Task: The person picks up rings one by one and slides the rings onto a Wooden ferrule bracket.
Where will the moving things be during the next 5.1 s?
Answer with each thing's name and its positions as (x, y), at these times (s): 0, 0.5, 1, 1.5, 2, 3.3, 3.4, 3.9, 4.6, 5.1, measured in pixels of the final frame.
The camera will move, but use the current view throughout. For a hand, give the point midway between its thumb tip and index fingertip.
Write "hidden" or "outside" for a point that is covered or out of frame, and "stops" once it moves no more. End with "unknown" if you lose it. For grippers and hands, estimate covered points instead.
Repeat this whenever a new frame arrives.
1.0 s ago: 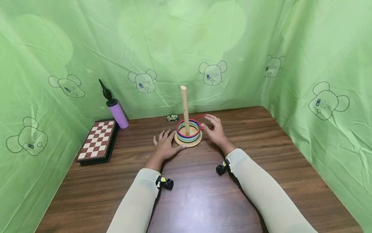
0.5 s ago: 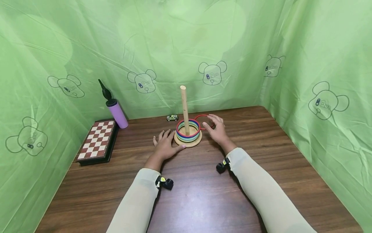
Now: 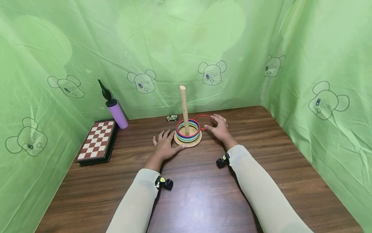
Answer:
red plastic ring: (203, 122) (204, 122) (204, 123) (205, 123) (206, 120) (206, 107) (206, 105) (205, 99) (201, 93) (192, 91)
right hand: (207, 121) (205, 122) (205, 123) (206, 122) (209, 120) (209, 109) (209, 107) (209, 100) (205, 97) (197, 95)

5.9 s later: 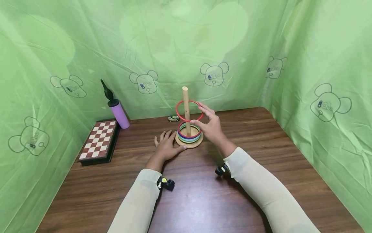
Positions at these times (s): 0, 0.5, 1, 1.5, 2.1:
red plastic ring: (189, 111) (190, 120) (189, 124) (189, 127) (189, 128)
right hand: (193, 114) (194, 121) (193, 126) (194, 128) (194, 129)

